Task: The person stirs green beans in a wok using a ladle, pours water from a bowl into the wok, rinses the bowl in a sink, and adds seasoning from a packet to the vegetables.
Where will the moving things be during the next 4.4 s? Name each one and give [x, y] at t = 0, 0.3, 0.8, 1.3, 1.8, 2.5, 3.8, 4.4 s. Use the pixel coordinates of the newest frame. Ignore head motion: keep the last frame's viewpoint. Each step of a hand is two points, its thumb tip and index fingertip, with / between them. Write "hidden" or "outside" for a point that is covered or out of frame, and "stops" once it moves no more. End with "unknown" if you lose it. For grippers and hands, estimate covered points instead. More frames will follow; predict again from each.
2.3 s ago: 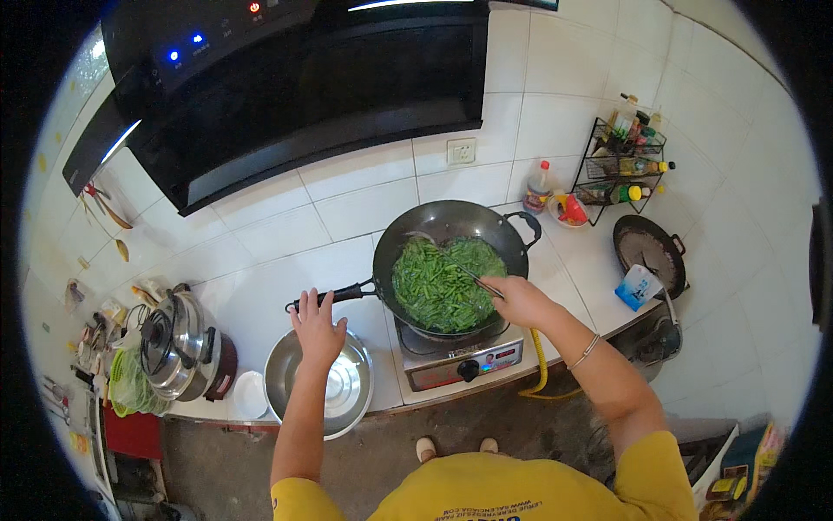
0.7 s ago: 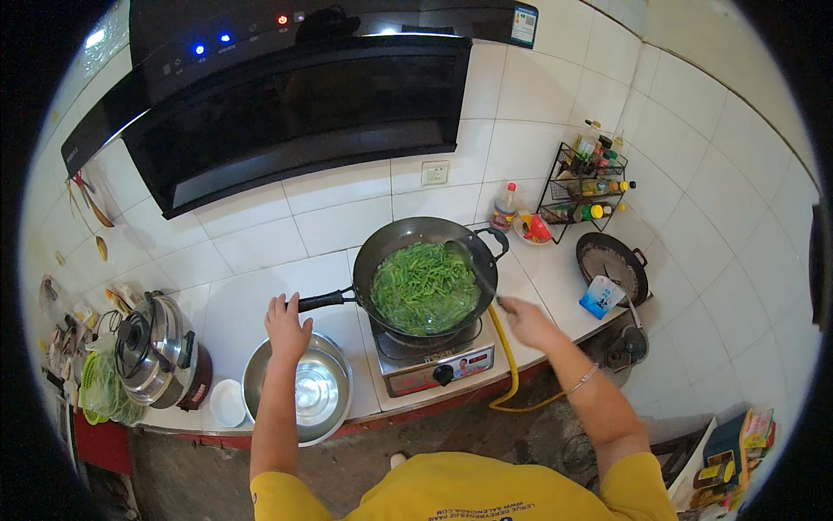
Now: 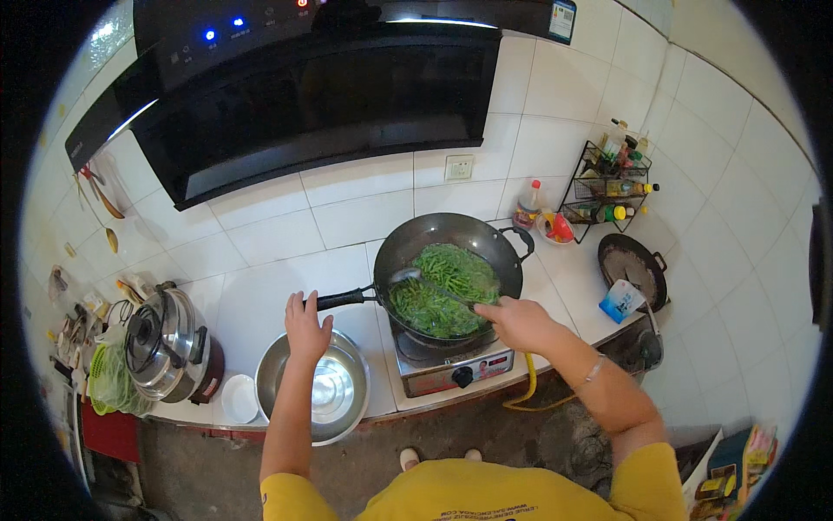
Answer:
metal ladle with wooden handle: [442, 290] [499, 318] [497, 302] [497, 303] [503, 306] [491, 308] [495, 312] [499, 320]
left hand: [329, 318]/[314, 291] [330, 317]/[316, 290] [333, 322]/[317, 293] [342, 331]/[329, 300] [344, 330]/[330, 299] [330, 324]/[315, 293] unknown
right hand: [501, 324]/[482, 307] [579, 336]/[553, 327] [551, 337]/[537, 317] [554, 340]/[539, 322] [546, 351]/[536, 330] [526, 355]/[522, 336] [533, 366]/[530, 346] [555, 367]/[544, 353]

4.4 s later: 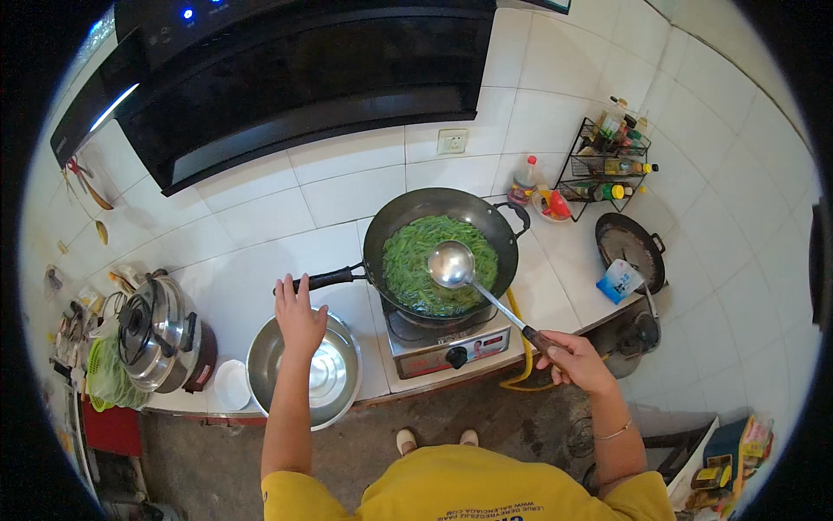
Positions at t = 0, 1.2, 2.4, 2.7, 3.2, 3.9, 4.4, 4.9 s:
metal ladle with wooden handle: [492, 300] [494, 296] [488, 287] [491, 288] [514, 289] [523, 320] [564, 453] [548, 340]
right hand: [551, 349]/[539, 334] [559, 344]/[547, 328] [538, 342]/[530, 324] [542, 343]/[533, 326] [623, 343]/[603, 322] [658, 363]/[636, 339] [679, 377]/[656, 355] [670, 369]/[649, 348]

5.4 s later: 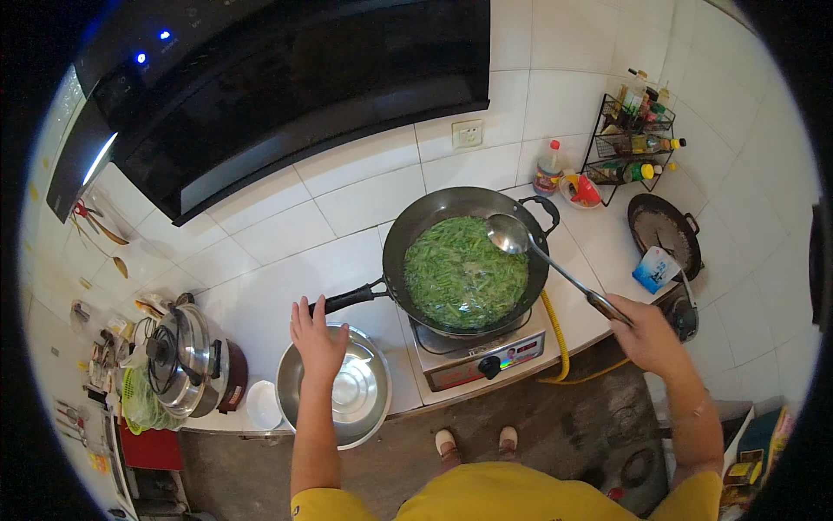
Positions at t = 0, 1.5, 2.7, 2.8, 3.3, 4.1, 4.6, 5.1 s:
metal ladle with wooden handle: [557, 267] [501, 279] [489, 297] [516, 293] [538, 306] [538, 306] [510, 322] [505, 337]
blue and white seasoning packet: [655, 270] [655, 270] [655, 270] [655, 270] [655, 270] [628, 268] [558, 198] [530, 195]
left hand: [342, 329]/[320, 299] [334, 326]/[313, 298] [348, 323]/[335, 296] [350, 323]/[337, 296] [368, 345]/[354, 317] [548, 355]/[544, 323] [527, 362]/[534, 336] [520, 385]/[531, 357]
right hand: [617, 324]/[608, 299] [539, 321]/[532, 301] [571, 329]/[548, 316] [595, 339]/[572, 324] [631, 297]/[627, 287] [642, 265]/[638, 272] [575, 173]/[580, 179] [548, 166]/[553, 171]

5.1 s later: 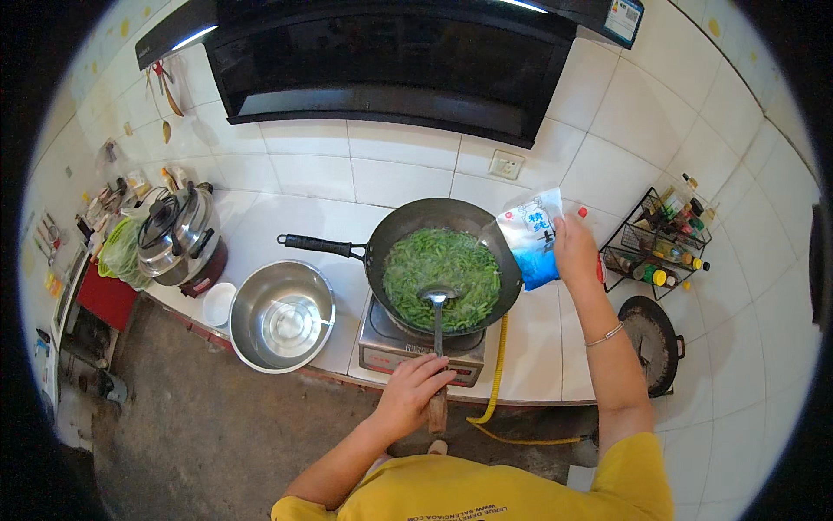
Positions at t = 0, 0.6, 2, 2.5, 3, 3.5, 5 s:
metal ladle with wooden handle: [439, 341] [437, 343] [499, 337] [528, 348] hidden hidden [491, 330]
blue and white seasoning packet: [532, 240] [514, 227] [600, 353] [614, 395] outside outside hidden
left hand: [431, 393]/[452, 373] [431, 395]/[451, 375] [490, 378]/[513, 357] [510, 404]/[525, 371] [550, 465]/[571, 438] [555, 504]/[581, 486] [317, 370]/[310, 339]
right hand: [558, 220]/[561, 228] [534, 207]/[542, 214] [609, 362]/[604, 365] [623, 407]/[622, 403] outside outside [540, 380]/[532, 358]

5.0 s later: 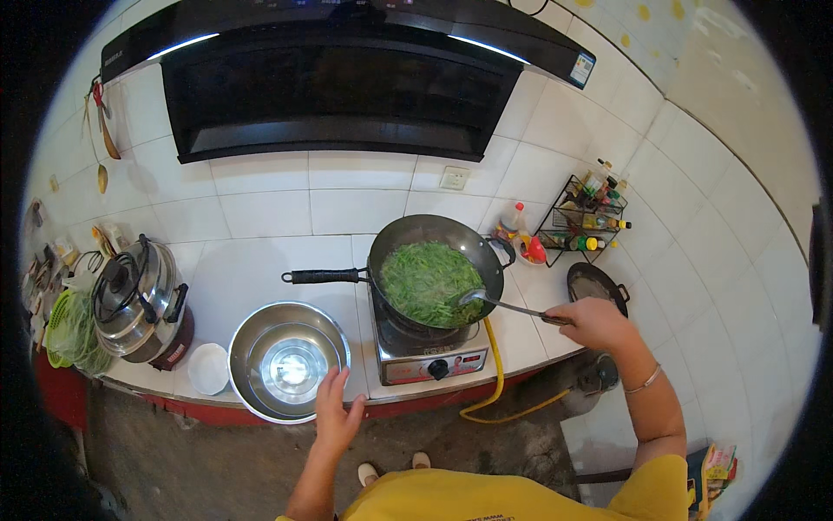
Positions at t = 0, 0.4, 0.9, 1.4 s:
metal ladle with wooden handle: [510, 306] [489, 273] [473, 293] [497, 283]
left hand: [361, 399]/[346, 370] [366, 389]/[351, 359] [352, 330]/[346, 296] [324, 301]/[318, 271]
right hand: [560, 328]/[547, 316] [518, 308]/[513, 293] [521, 323]/[508, 311] [520, 323]/[517, 306]

